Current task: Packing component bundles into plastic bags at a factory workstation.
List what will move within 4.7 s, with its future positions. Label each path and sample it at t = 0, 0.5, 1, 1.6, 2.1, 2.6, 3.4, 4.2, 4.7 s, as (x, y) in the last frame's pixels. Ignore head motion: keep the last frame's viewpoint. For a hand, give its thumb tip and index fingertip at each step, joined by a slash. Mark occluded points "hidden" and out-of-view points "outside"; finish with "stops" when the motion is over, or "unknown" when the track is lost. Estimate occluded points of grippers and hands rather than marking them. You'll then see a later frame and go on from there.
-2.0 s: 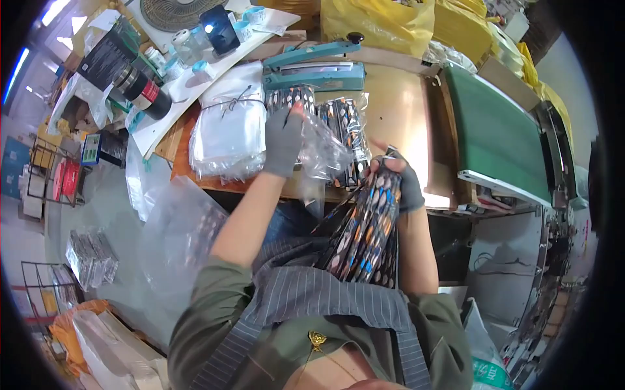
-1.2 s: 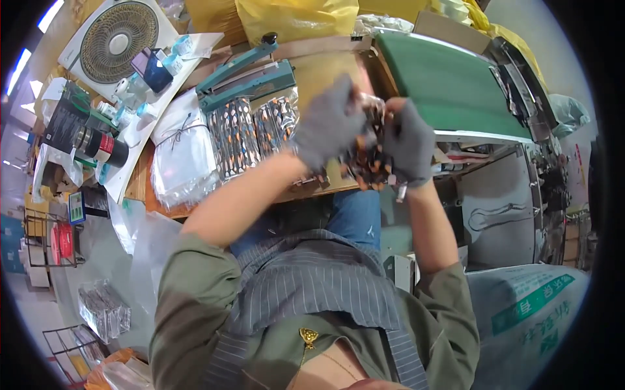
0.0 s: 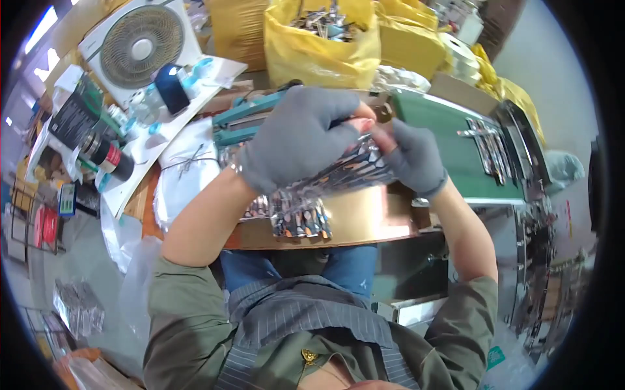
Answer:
bundle of patterned wrapped chopsticks: (350, 166) (260, 172) (258, 167) (252, 213) (144, 268) (173, 302) hidden hidden hidden
small clear plastic bag: (350, 166) (259, 168) (258, 165) (251, 211) (143, 267) (173, 302) hidden hidden hidden
clear pack of wrapped chopsticks: (299, 207) (299, 207) (299, 207) (299, 207) (299, 207) (299, 207) (306, 208) (275, 174) (286, 184)
teal heat sealer with lever: (246, 115) (253, 113) (256, 124) (258, 120) (258, 120) (258, 120) (258, 120) (258, 120) (269, 115)
large translucent plastic sack: (140, 283) (140, 283) (140, 283) (140, 283) (140, 283) (174, 303) (161, 275) stops
left hand: (358, 125)/(364, 110) (261, 154)/(261, 155) (254, 172)/(217, 163) (247, 213)/(236, 208) (126, 304)/(121, 299) (155, 342)/(157, 341) (298, 176)/(296, 166) (271, 137)/(277, 134) (281, 172)/(283, 169)
right hand: (376, 142)/(385, 136) (268, 73)/(282, 67) (296, 101)/(300, 99) (255, 201)/(276, 175) (152, 265)/(146, 245) (180, 310)/(162, 307) (324, 175)/(320, 163) (313, 137)/(326, 108) (295, 89)/(304, 86)

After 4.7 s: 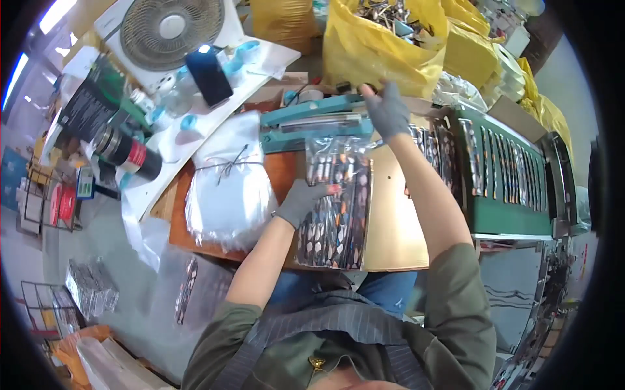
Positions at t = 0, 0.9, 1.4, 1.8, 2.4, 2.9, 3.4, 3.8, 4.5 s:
clear pack of wrapped chopsticks: (335, 205) (294, 180) (295, 191) stops
teal heat sealer with lever: (315, 121) (298, 125) (304, 128) stops
bundle of patterned wrapped chopsticks: (430, 156) (430, 156) (430, 156) (428, 161) (395, 175) (392, 200) (331, 318) (334, 312) (371, 296)
small clear plastic bag: hidden hidden hidden hidden hidden hidden (228, 201) (288, 200) (360, 265)
left hand: (330, 192)/(329, 185) (280, 158)/(281, 154) (377, 168)/(364, 148) (389, 155)/(371, 145) (398, 152)/(389, 163) (388, 225)/(389, 183) (225, 204)/(214, 200) (303, 234)/(306, 232) (359, 318)/(343, 317)
right hand: (351, 98)/(360, 94) (334, 111)/(348, 101) (478, 144)/(491, 142) (458, 157)/(471, 145) (397, 152)/(387, 159) (378, 208)/(400, 151) (338, 244)/(332, 245) (327, 250)/(317, 238) (377, 300)/(364, 293)

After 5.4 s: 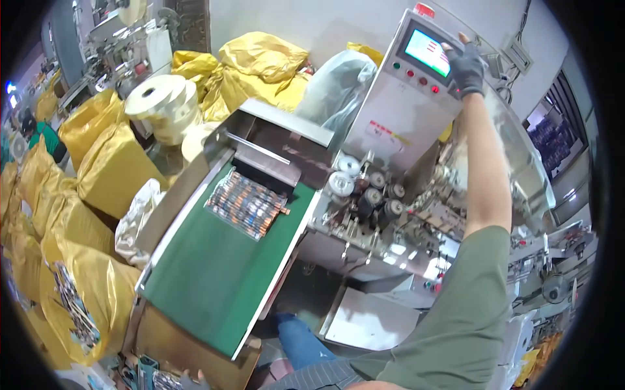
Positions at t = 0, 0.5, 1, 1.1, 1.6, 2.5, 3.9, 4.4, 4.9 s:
small bunch of patterned wrapped chopsticks: (246, 205) (246, 205) (224, 226) (228, 229) (209, 281) outside outside stops
large clear bag with a label: hidden hidden hidden hidden hidden hidden (325, 300) (321, 277) (287, 367)
left hand: (202, 370)/(184, 368) (208, 262)/(190, 285) (215, 259)/(191, 277) (223, 255)/(198, 271) (210, 280)/(215, 280) outside outside outside outside
right hand: (454, 47)/(469, 36) (451, 51)/(463, 37) (373, 65)/(371, 57) (275, 150)/(279, 134) (210, 288)/(210, 284) outside (389, 290)/(390, 288) (348, 261)/(350, 255) (238, 378)/(230, 375)

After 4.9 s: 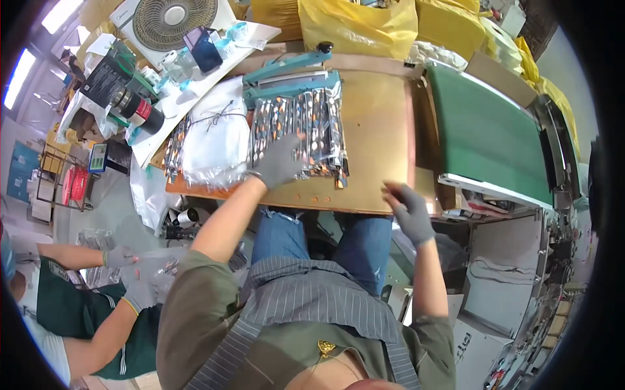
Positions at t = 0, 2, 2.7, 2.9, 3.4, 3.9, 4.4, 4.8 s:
large translucent plastic sack: (161, 271) (161, 271) (161, 271) (161, 271) (161, 271) (177, 267) (164, 259) (178, 260)
bundle of patterned wrapped chopsticks: (308, 135) (290, 139) (296, 123) (298, 124) (268, 175) (101, 239) (164, 266) (174, 266)
small clear plastic bag: (308, 132) (290, 136) (296, 121) (298, 122) (267, 172) (100, 238) (164, 266) (174, 266)
left hand: (303, 157)/(298, 141) (284, 130)/(274, 128) (285, 111)/(271, 110) (277, 124)/(255, 124) (268, 160)/(268, 157) (193, 280)/(180, 273) (188, 280)/(189, 279) (202, 281)/(199, 280)
right hand: (390, 200)/(388, 189) (317, 60)/(331, 61) (333, 64)/(339, 65) (333, 64)/(341, 65) (298, 175)/(287, 171) (121, 247)/(112, 224) (173, 257)/(162, 249) (194, 257)/(169, 240)

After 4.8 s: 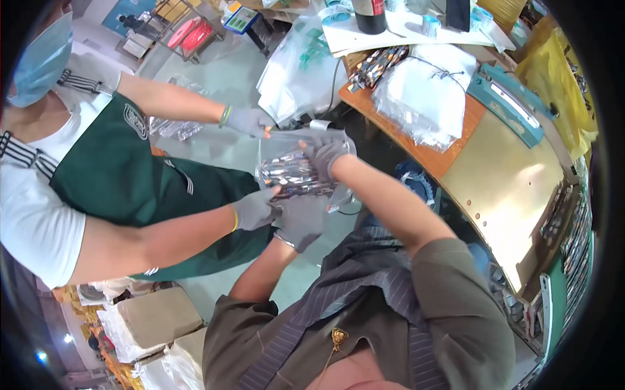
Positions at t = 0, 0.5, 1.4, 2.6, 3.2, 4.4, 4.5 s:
bundle of patterned wrapped chopsticks: (296, 174) (310, 157) hidden hidden hidden hidden hidden
small clear plastic bag: (296, 174) (310, 157) hidden hidden hidden hidden hidden
bundle of patterned wrapped chopsticks: hidden (551, 208) (551, 208) (539, 197) (536, 198) (520, 201) (493, 238)
small clear plastic bag: hidden hidden (516, 210) (506, 151) (502, 153) (516, 156) (499, 244)
left hand: (327, 212)/(322, 208) (384, 160)/(381, 152) (514, 187)/(517, 197) (520, 191)/(521, 164) (521, 194)/(521, 167) (516, 216)/(532, 186) (505, 213)/(510, 217)
right hand: (321, 177)/(304, 143) (460, 197)/(461, 188) (522, 219)/(521, 225) unknown

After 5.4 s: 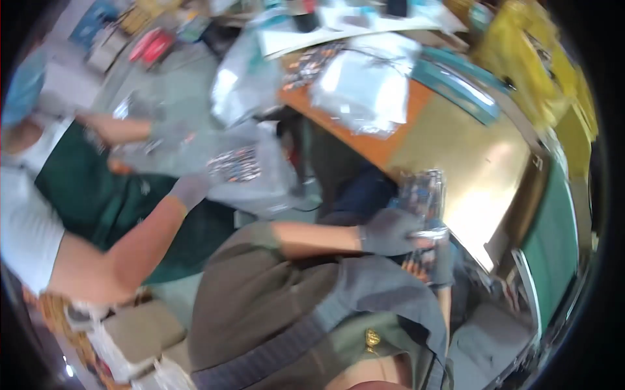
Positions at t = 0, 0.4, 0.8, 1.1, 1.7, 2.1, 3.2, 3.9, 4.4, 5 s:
teal heat sealer with lever: (457, 83) (457, 83) (457, 83) (457, 83) (457, 83) (447, 80) (438, 79) stops
bundle of patterned wrapped chopsticks: (422, 222) (449, 163) (487, 146) (484, 171) (493, 150) (440, 143) (424, 125) stops
small clear plastic bag: (422, 207) (434, 151) (473, 134) (483, 168) (490, 151) (438, 142) (424, 121) stops
small clear plastic bag: hidden hidden hidden hidden hidden hidden (362, 110) (420, 152) (436, 164) (411, 122)
left hand: (422, 245)/(408, 234) (397, 122)/(399, 122) (447, 89)/(445, 86) (485, 127)/(479, 122) (494, 128)/(498, 131) (442, 134)/(440, 129) (400, 97)/(391, 91) (415, 132)/(416, 139) (426, 124)/(438, 107) (437, 150)/(434, 127)
right hand: (435, 237)/(421, 231) (473, 156)/(475, 151) (504, 134)/(505, 130) (529, 177)/(530, 175) (500, 152)/(513, 140) (496, 89)/(503, 97) (434, 166)/(454, 154) (423, 158)/(426, 157) (455, 182)/(465, 178) (446, 199)/(462, 195)

